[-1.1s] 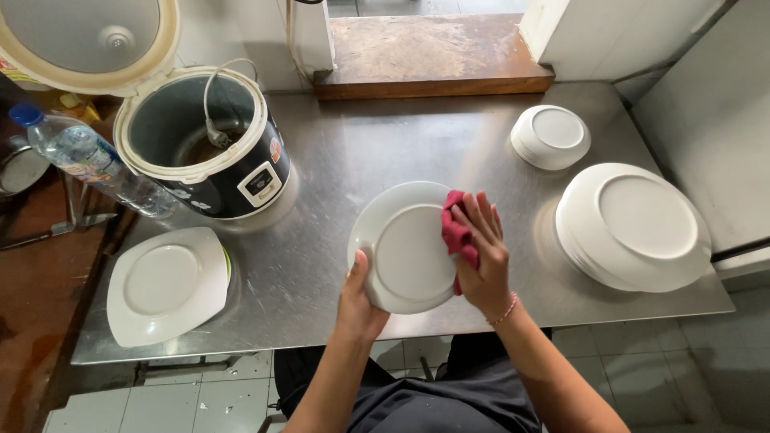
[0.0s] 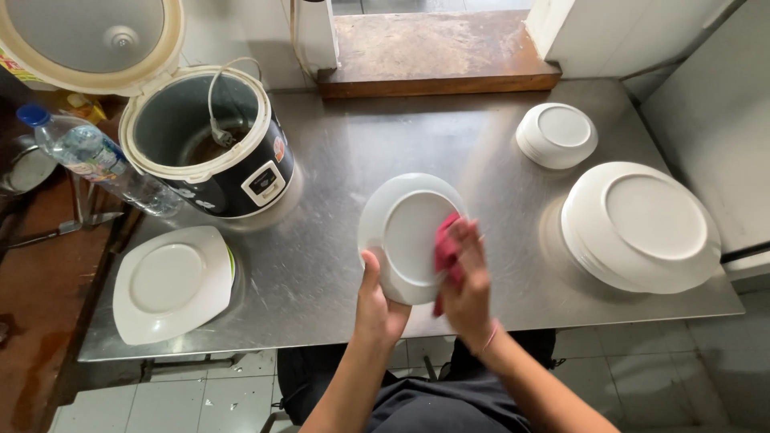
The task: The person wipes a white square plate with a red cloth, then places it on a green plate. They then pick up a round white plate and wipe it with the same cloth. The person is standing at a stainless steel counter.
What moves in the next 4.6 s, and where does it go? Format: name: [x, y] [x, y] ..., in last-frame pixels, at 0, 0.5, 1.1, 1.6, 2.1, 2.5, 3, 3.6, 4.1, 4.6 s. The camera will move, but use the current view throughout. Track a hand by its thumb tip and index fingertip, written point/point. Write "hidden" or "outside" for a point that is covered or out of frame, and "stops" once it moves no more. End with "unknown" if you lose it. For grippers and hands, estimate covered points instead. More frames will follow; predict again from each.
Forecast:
round white plate: [414, 238] [412, 227] [414, 235] [409, 236] [416, 239] [423, 240] [429, 238] [431, 238] [436, 243] [437, 259]
red cloth: [450, 253] [434, 275] [435, 289] [456, 276] [467, 249] [468, 237] [470, 230] [436, 268] [441, 259] [457, 239]
left hand: [361, 249]/[394, 231] [350, 232]/[409, 220] [359, 248]/[404, 234] [343, 246]/[380, 227] [356, 244]/[397, 229] [369, 245]/[409, 226] [377, 245]/[418, 229] [381, 248]/[426, 233] [390, 254]/[425, 234] [399, 259]/[435, 268]
right hand: [445, 265]/[451, 230] [415, 307]/[410, 273] [410, 325]/[396, 300] [435, 307]/[423, 279] [462, 259]/[455, 230] [466, 247]/[463, 217] [467, 240]/[464, 208] [408, 293]/[400, 262] [407, 286]/[404, 251] [432, 264]/[424, 230]

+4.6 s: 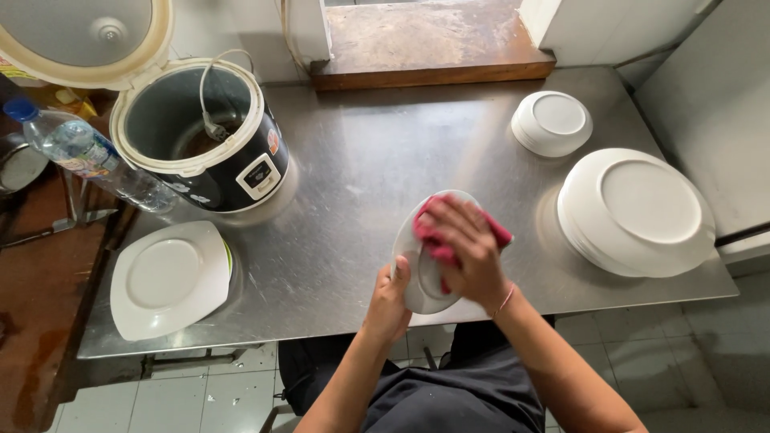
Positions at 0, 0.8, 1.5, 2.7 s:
round white plate: [436, 251] [402, 227] [436, 259] [420, 239]
red cloth: [455, 231] [448, 261] [455, 223] [476, 228]
left hand: [397, 251]/[433, 260] [342, 228]/[373, 208] [394, 263]/[443, 256] [362, 234]/[390, 222]
right hand: [430, 256]/[422, 222] [447, 293]/[437, 247] [447, 228]/[434, 192] [477, 231]/[477, 201]

